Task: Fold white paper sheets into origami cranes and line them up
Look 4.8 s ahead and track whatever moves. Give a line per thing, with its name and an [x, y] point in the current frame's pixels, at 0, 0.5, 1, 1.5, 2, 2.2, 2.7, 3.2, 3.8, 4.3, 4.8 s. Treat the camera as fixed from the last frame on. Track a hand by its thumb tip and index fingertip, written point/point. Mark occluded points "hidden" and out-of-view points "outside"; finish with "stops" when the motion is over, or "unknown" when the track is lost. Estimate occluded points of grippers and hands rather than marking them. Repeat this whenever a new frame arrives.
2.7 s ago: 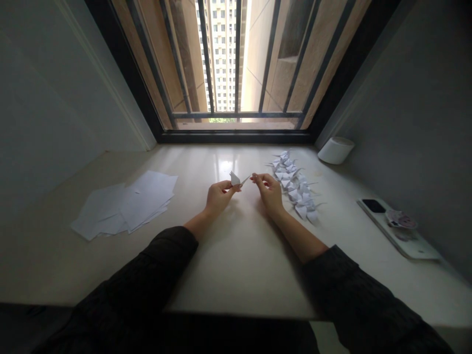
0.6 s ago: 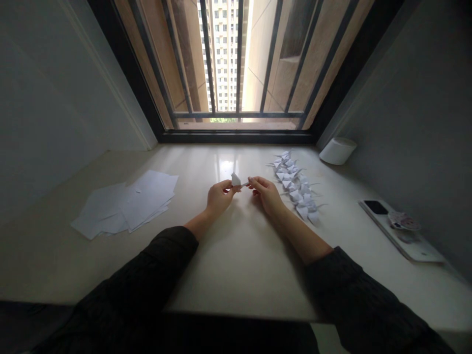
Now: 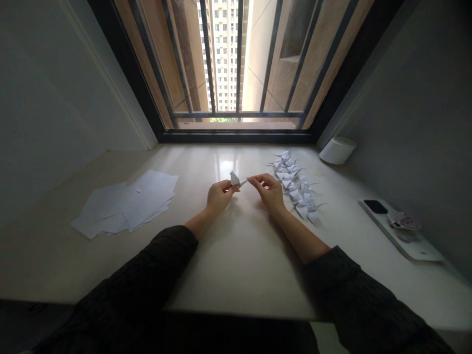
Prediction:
right hand: [250, 179]/[250, 181] [250, 179]/[250, 184] [251, 180]/[252, 184] [250, 181]/[250, 182] [250, 182]/[252, 185] [250, 182]/[251, 186] [251, 179]/[251, 181] [250, 179]/[250, 184] [246, 185]/[246, 187] [240, 190]/[241, 187] [240, 190]/[240, 191]

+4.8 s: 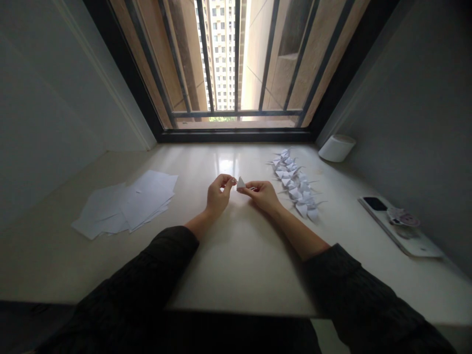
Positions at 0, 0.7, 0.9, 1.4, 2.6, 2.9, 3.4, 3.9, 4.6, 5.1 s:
right hand: [239, 189]/[240, 190] [240, 190]/[240, 188] [239, 190]/[240, 188] [240, 188]/[240, 187] [241, 185]/[242, 187] [241, 185]/[243, 189] [244, 184]/[245, 186] [249, 177]/[246, 176] [251, 177]/[248, 181] [248, 181]/[247, 186]

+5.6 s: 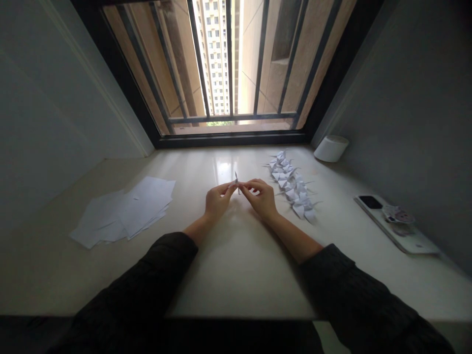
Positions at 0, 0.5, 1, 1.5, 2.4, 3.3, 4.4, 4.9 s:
left hand: [236, 186]/[239, 183] [237, 187]/[239, 187] [238, 184]/[236, 192] [237, 183]/[238, 192] [233, 180]/[235, 192] [236, 182]/[235, 193] [234, 181]/[235, 191] [244, 190]/[242, 191]
right hand: [241, 187]/[239, 188] [242, 184]/[243, 189] [242, 184]/[240, 191] [241, 182]/[242, 188] [247, 178]/[245, 189] [244, 180]/[244, 190] [250, 176]/[247, 181] [247, 182]/[244, 176]

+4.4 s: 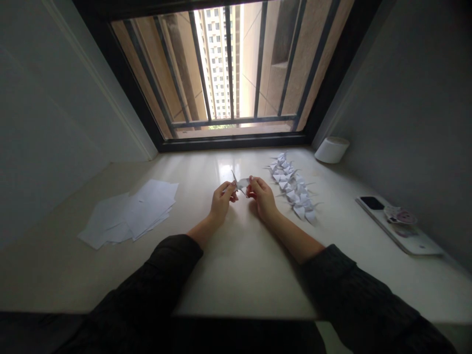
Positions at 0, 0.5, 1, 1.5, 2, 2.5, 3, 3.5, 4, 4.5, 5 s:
left hand: [235, 183]/[237, 192] [245, 192]/[243, 192] [240, 193]/[239, 186] [244, 196]/[242, 190] [245, 196]/[241, 191] [242, 195]/[240, 189] [233, 190]/[233, 183] stops
right hand: [251, 178]/[248, 183] [248, 183]/[245, 178] [245, 188]/[242, 181] [246, 189]/[242, 183] [249, 188]/[246, 191] [250, 190]/[248, 194] [243, 190]/[242, 194] [238, 189]/[238, 198] [238, 189]/[237, 198] [233, 196]/[234, 198] [233, 197]/[239, 203]

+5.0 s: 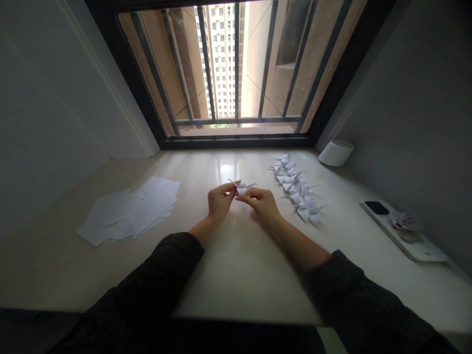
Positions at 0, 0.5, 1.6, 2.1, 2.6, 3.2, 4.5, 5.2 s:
white origami crane: [241, 190] [240, 189] [239, 189] [269, 165] [276, 163] stops
left hand: [237, 189]/[239, 181] [236, 190]/[239, 181] [238, 189]/[238, 182] [245, 193]/[240, 178] [245, 194]/[246, 188] [247, 194]/[245, 188] [230, 190]/[229, 192] [174, 202]/[159, 198]
right hand: [237, 197]/[242, 203] [237, 197]/[240, 200] [251, 186]/[251, 184] [279, 162]/[280, 162] unknown

